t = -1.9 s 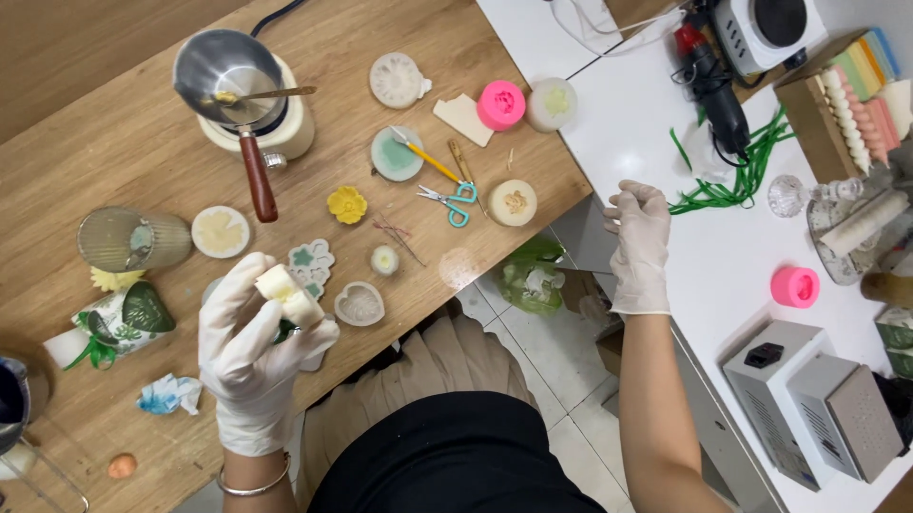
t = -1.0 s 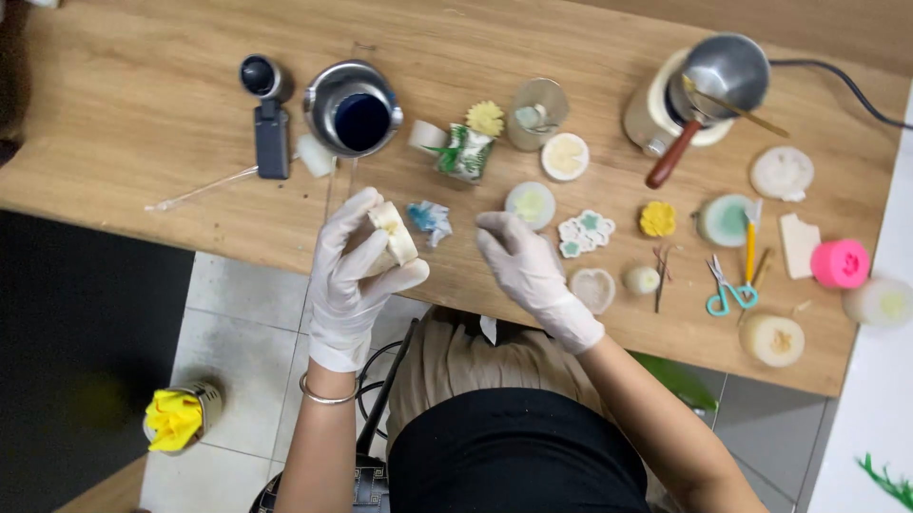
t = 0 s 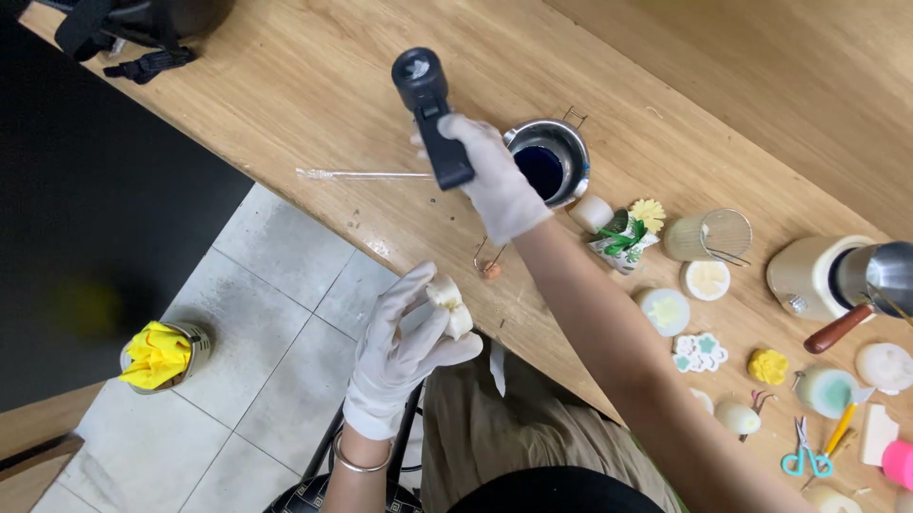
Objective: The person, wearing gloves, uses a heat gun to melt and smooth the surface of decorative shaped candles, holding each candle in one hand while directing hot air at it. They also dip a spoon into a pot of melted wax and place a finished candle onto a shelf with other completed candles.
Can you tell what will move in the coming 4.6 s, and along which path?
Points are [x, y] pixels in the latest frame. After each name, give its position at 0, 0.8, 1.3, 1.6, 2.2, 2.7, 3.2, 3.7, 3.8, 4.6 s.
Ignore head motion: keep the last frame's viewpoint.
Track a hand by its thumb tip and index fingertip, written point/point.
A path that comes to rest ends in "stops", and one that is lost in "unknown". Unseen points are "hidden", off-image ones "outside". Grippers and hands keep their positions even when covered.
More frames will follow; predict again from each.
cream shaped candle: [449, 306] [784, 392] [856, 453] [872, 450] [867, 447] [864, 450] [852, 449] [860, 454] [868, 459] [888, 470]
dark blue handheld blower: [429, 111] outside outside outside outside outside outside outside outside outside
left hand: [481, 345]/[447, 309] [753, 431]/[807, 400] [812, 483]/[892, 468] [823, 492]/[902, 471] [823, 488]/[899, 466] [826, 494]/[891, 439] [841, 486]/[880, 445] [843, 491]/[895, 454] [847, 492]/[912, 459] [859, 500]/outside
right hand: [446, 130]/[431, 125] outside/[885, 385] outside outside outside outside outside outside [912, 509]/outside outside

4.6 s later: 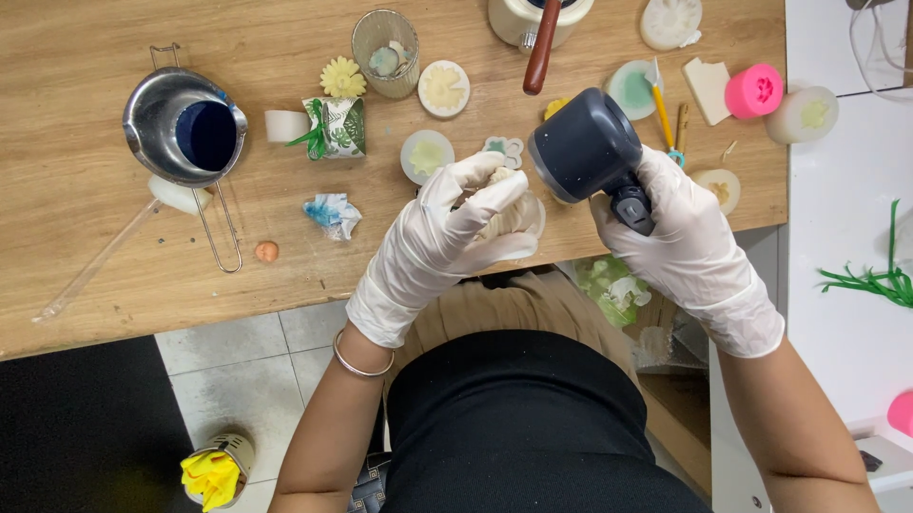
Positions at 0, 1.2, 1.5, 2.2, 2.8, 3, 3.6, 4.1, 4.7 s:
cream shaped candle: [506, 208] [509, 205] [509, 202] [508, 200] [508, 202] [507, 202] [488, 204] [481, 210] [479, 219]
dark blue handheld blower: [595, 157] [600, 148] [599, 148] [595, 151] [593, 154] [590, 156] [584, 159] [577, 181] [586, 218]
left hand: [531, 242]/[522, 177] [533, 236]/[516, 163] [533, 233]/[506, 163] [531, 235]/[510, 169] [530, 237]/[509, 172] [531, 239]/[508, 174] [521, 245]/[475, 171] [499, 251]/[466, 154] [459, 185]/[497, 195]
right hand: [598, 204]/[609, 146] [599, 199]/[607, 139] [598, 198]/[607, 140] [594, 204]/[605, 147] [594, 206]/[604, 150] [594, 208]/[602, 152] [585, 212]/[592, 158] [554, 235]/[576, 192] [546, 263]/[578, 224]

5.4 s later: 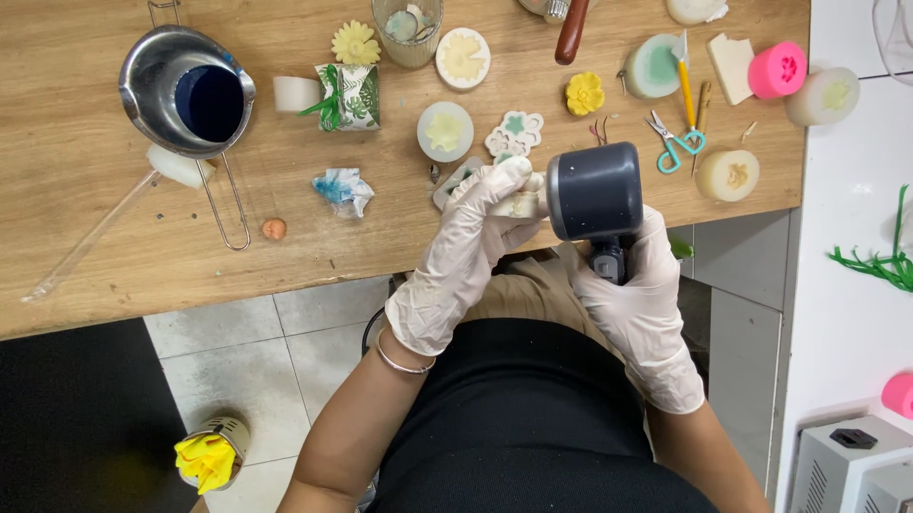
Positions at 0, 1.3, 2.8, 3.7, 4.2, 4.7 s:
cream shaped candle: [521, 201] [522, 204] [627, 157] [625, 147] [623, 137] [633, 136]
dark blue handheld blower: [598, 205] [597, 204] [682, 173] [664, 163] [650, 165] [674, 160]
left hand: [506, 173]/[525, 173] [497, 178]/[520, 168] [632, 132]/[630, 146] [628, 118]/[622, 130] [619, 108]/[614, 115] [621, 102]/[627, 104]
right hand: [566, 247]/[598, 206] [564, 247]/[601, 206] [649, 212]/[664, 198] [647, 194]/[643, 175] [632, 196]/[647, 174] [695, 53]/outside

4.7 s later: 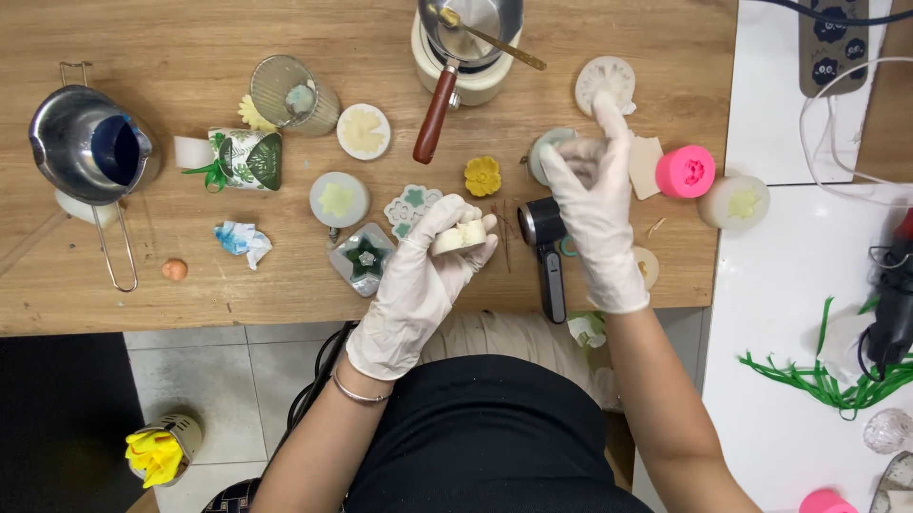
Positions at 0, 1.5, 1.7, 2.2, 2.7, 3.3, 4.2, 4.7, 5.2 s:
cream shaped candle: [459, 238] [393, 208] [366, 209] [337, 225] [341, 239] [405, 257] [478, 257] [501, 251] [507, 247]
small steel saucepan with wooden handle: [469, 26] [469, 26] [469, 26] [469, 26] [482, 9] [707, 63] [696, 73] stops
long gold spoon: [492, 40] [492, 40] [492, 40] [492, 40] [517, 15] [731, 69] [706, 83] [748, 83] [725, 93]
left hand: [444, 206]/[457, 206] [373, 176]/[390, 182] [345, 179]/[362, 185] [313, 200]/[326, 201] [316, 212]/[325, 212] [383, 224]/[396, 230] [461, 222]/[475, 225] [485, 217]/[496, 225] [491, 213]/[501, 219]
right hand: [544, 155]/[600, 103] [536, 49]/[546, 23] [524, 115]/[516, 115] [435, 118]/[433, 114] [476, 135]/[466, 116] [674, 154]/[666, 146] [762, 59]/[744, 67] [798, 57]/[772, 64] [791, 67]/[755, 76]

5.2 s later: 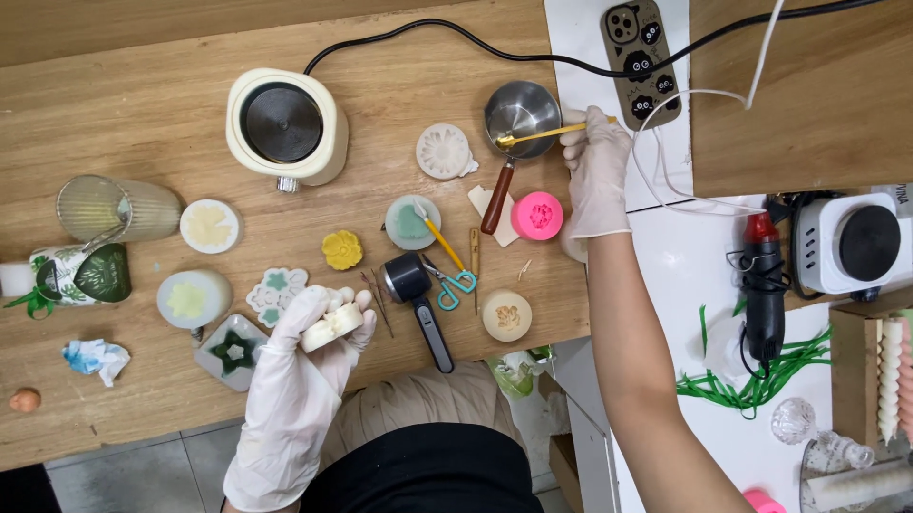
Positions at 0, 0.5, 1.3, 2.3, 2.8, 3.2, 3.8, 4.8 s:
cream shaped candle: [332, 325] [361, 297] [221, 344] [206, 333] [207, 328] [210, 337] [217, 350] [178, 372]
dark blue handheld blower: [418, 299] [418, 299] [418, 299] [418, 299] [418, 299] [425, 272] [276, 362] [276, 394]
long gold spoon: [555, 131] [577, 172] [210, 389] [541, 162] [490, 163] stops
left hand: [307, 295]/[323, 297] [333, 266]/[354, 264] [188, 325]/[213, 305] [168, 312]/[197, 293] [165, 305]/[195, 287] [170, 318]/[198, 301] [179, 327]/[208, 312] [112, 346]/[172, 308]
right hand: [596, 106]/[571, 116] [649, 134]/[615, 150] [276, 333]/[270, 350] [625, 155]/[584, 159] [499, 215]/[528, 192] [427, 305]/[451, 285] [319, 403]/[289, 351] [310, 427]/[292, 392]

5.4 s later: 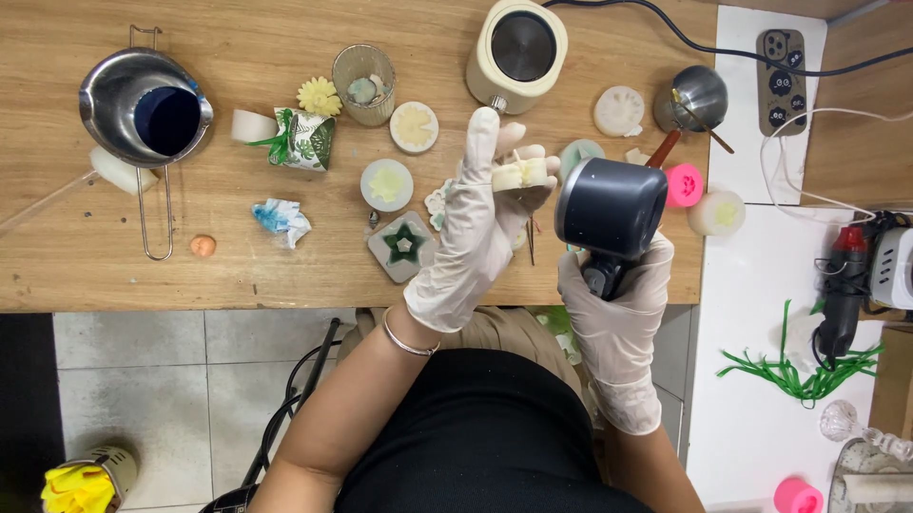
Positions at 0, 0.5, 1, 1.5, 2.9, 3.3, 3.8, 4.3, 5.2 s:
cream shaped candle: [521, 174] [533, 170] [531, 163] [525, 157] [524, 156] [524, 157] [497, 163] [514, 195] [523, 198]
dark blue handheld blower: [611, 219] [622, 168] [617, 145] [601, 129] [607, 142] [606, 149] [610, 184] [616, 211] [611, 219]
left hand: [476, 125]/[517, 131] [499, 121]/[527, 123] [495, 112]/[521, 110] [488, 108]/[515, 105] [490, 109]/[510, 108] [495, 112]/[510, 110] [543, 202]/[477, 106] [569, 264]/[495, 166] [570, 257]/[504, 155]
right hand: [566, 257]/[613, 228] [573, 239]/[620, 216] [567, 231]/[611, 204] [561, 227]/[605, 203] [553, 228]/[597, 196] [550, 232]/[595, 197] [549, 244]/[590, 209] [531, 250]/[552, 220] [532, 249]/[554, 226]

